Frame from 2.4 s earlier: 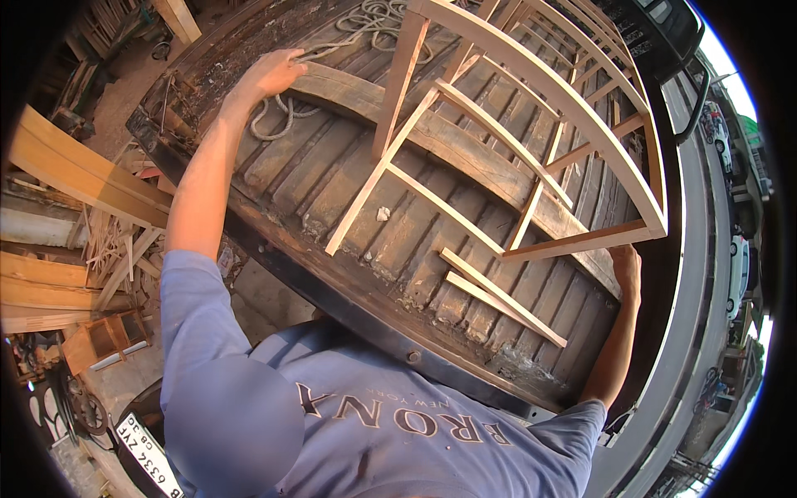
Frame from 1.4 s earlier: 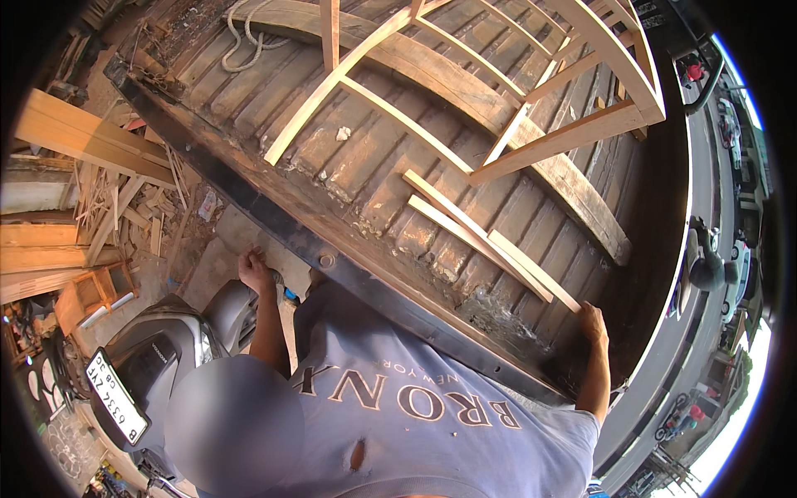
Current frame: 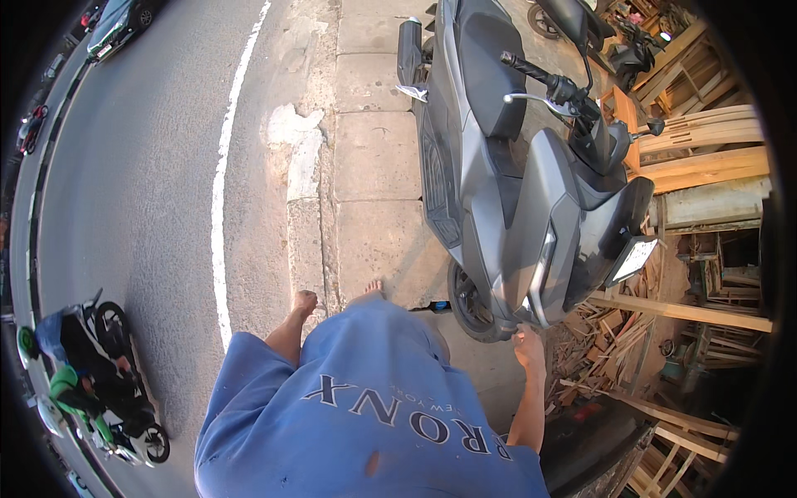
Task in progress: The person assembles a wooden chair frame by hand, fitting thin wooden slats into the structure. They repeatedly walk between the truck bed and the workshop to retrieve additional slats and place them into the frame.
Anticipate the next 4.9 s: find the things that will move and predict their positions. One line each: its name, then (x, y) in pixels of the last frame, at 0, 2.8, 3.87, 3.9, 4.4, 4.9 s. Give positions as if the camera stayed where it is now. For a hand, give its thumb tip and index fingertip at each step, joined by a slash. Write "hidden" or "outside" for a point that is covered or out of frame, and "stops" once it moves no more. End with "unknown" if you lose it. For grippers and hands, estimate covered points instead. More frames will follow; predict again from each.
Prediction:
left hand: (316, 301)/(317, 300) outside (590, 45)/(588, 47) (589, 46)/(587, 47) (648, 96)/(647, 97) (667, 136)/(665, 135)
right hand: (512, 338)/(518, 327) (499, 20)/(496, 22) (618, 88)/(616, 90) (621, 91)/(619, 92) (638, 116)/(636, 116) (663, 163)/(662, 165)

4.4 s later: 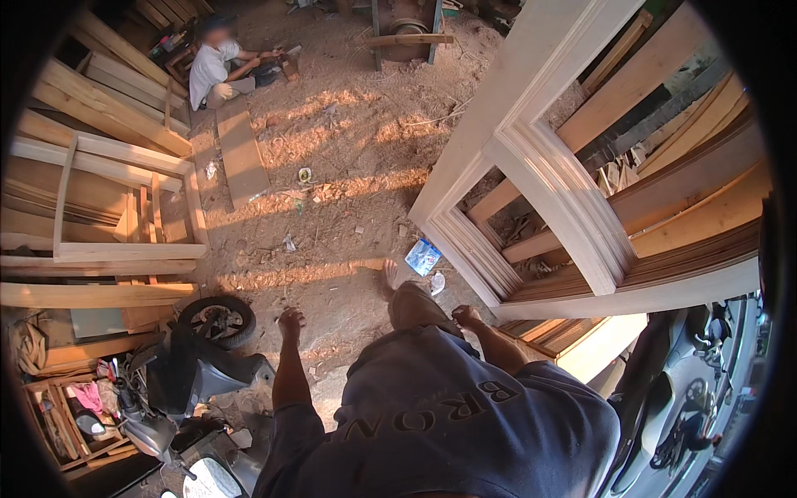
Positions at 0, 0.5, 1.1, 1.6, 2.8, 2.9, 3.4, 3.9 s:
left hand: (296, 312)/(297, 308) (329, 197)/(331, 203) (380, 59)/(378, 62) (460, 48)/(458, 52) (585, 37)/(584, 40) (584, 36)/(582, 39) (574, 16)/(571, 17) (577, 21)/(576, 22)
right hand: (451, 316)/(450, 316) (414, 183)/(415, 181) (463, 133)/(462, 137) (505, 105)/(503, 109) (605, 81)/(602, 83) (606, 79)/(603, 81) (581, 23)/(579, 23) (546, 0)/(545, 1)

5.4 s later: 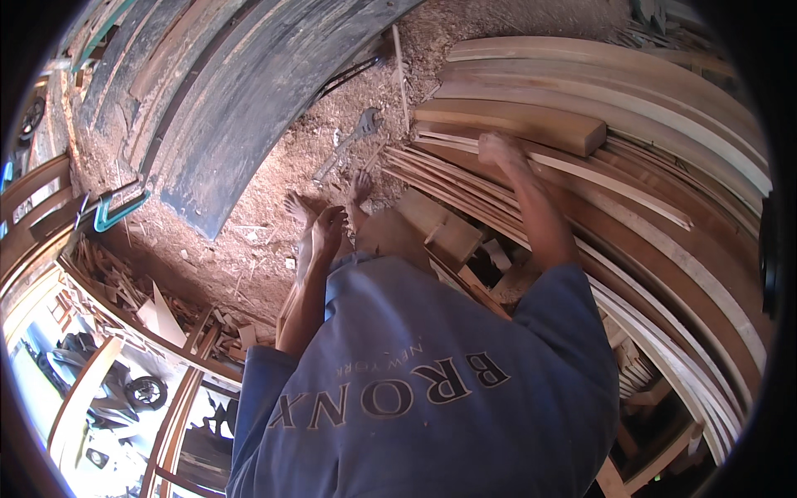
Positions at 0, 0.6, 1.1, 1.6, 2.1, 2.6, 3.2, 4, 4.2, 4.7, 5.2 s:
bundle of thin wooden slats: (548, 162) (313, 242) (226, 294) (224, 278) (156, 288) (158, 286) (116, 288) (28, 231) hidden hidden hidden
left hand: (340, 213)/(340, 207) (297, 229)/(304, 228) (280, 244)/(268, 240) (293, 210)/(280, 198) (168, 284)/(178, 291) (165, 290)/(163, 287) (129, 300)/(129, 298) (30, 224)/(34, 225) unknown
right hand: (486, 148)/(484, 147) (365, 209)/(358, 201) (391, 143)/(392, 146) (379, 131)/(385, 129) (397, 177)/(402, 169) (232, 291)/(224, 278) (108, 289)/(113, 285) (36, 163)/(42, 167) (33, 159)/(38, 161) unknown

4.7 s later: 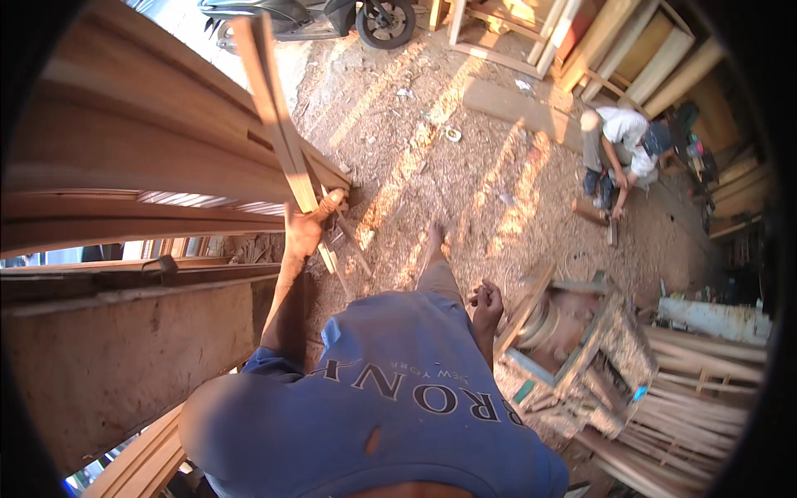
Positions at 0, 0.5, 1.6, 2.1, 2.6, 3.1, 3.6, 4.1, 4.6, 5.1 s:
bundle of thin wooden slats: (290, 162) (281, 26) (163, 93) (123, 106) (129, 114) (101, 124) (78, 154) (61, 197) (50, 245) (47, 295)
long thin wooden slat: (333, 175) (357, 6) (187, 57) (184, 53) (125, 38) (150, 97) (83, 137) (66, 197) (60, 242) (64, 304)
left hand: (336, 195)/(334, 194) (286, 11)/(298, 11) (155, 92)/(160, 95) (131, 99)/(133, 103) (130, 115)/(131, 117) (101, 126)/(102, 127) (76, 150)/(77, 150) (57, 197)/(57, 203) (49, 244)/(50, 251) (47, 299)/(48, 303)
right hand: (480, 286)/(481, 280) (417, 27)/(417, 11) (218, 32)/(228, 31) (200, 47)/(205, 51) (119, 48)/(120, 49) (154, 89)/(159, 87) (90, 127)/(92, 127) (68, 183)/(67, 186) (60, 235)/(59, 238) (61, 288)/(63, 289)

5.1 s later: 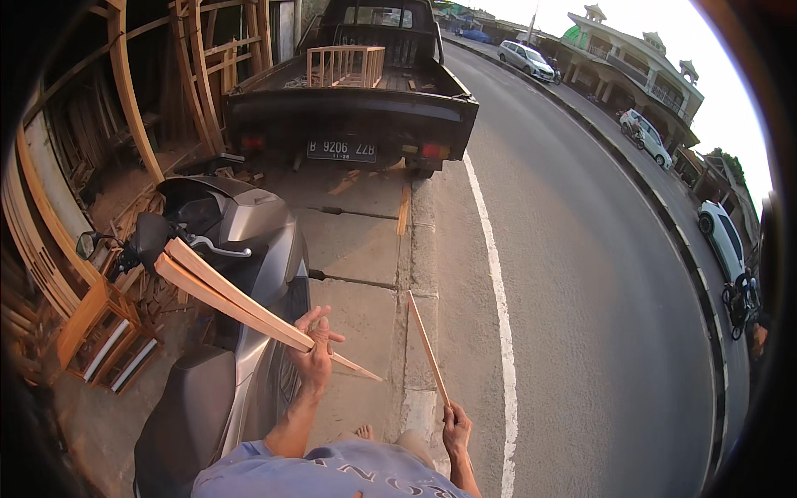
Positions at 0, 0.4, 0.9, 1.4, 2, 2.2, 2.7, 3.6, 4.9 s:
bundle of thin wooden slats: (268, 324) (301, 216) (302, 181) (284, 135) (282, 146) (280, 152) (273, 151) (275, 142) (292, 104)
long thin wooden slat: (431, 355) (447, 290) (426, 125) (429, 77) (369, 103) (360, 105) (359, 105) (357, 95) (354, 95)
left hand: (323, 323)/(318, 309) (334, 209)/(335, 209) (316, 170)/(314, 170) (298, 130)/(295, 130) (288, 144)/(285, 148) (288, 151)/(286, 156) (282, 151)/(280, 158) (286, 142)/(284, 147) (315, 90)/(320, 96)
right hand: (448, 408)/(447, 405) (461, 319)/(458, 322) (435, 132)/(435, 131) (433, 77)/(433, 77) (374, 96)/(374, 97) (364, 98)/(365, 98) (359, 97)/(360, 98) (382, 83)/(382, 82) (318, 114)/(319, 114)

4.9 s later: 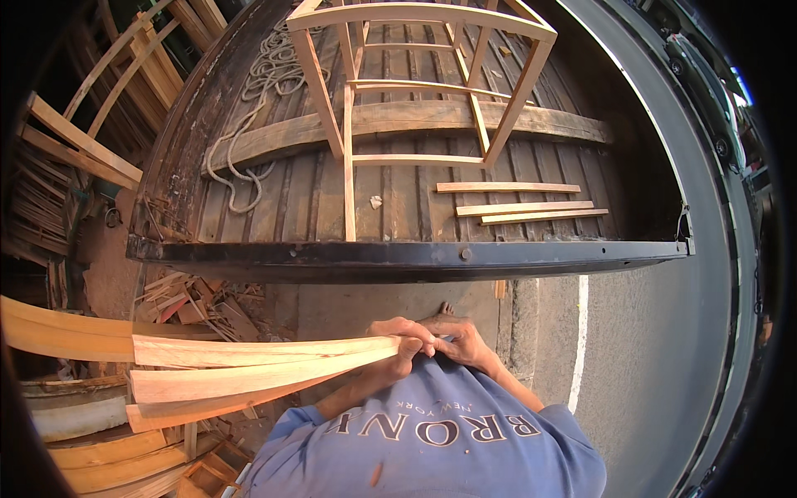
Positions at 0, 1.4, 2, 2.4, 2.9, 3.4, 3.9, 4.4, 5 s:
bundle of thin wooden slats: (336, 357) (329, 367) (331, 380) (326, 380) (324, 377) (366, 437) (419, 433) (425, 424) (396, 401)
long thin wooden slat: hidden (488, 95) (441, 94) (444, 93) stops
left hand: (415, 345)/(430, 334) (279, 357)/(287, 351) (292, 365)/(300, 362) (291, 366)/(300, 364) (266, 379)/(270, 370) (347, 429)/(349, 419) (428, 387)/(433, 387) (434, 378)/(432, 375) (402, 387)/(427, 374)
right hand: (423, 349)/(416, 326) (532, 112)/(530, 106) (482, 104)/(480, 101) (483, 100)/(478, 97) (537, 70)/(532, 64) (520, 263)/(500, 229) (509, 266)/(499, 230) (508, 249)/(505, 222) (493, 353)/(478, 328)

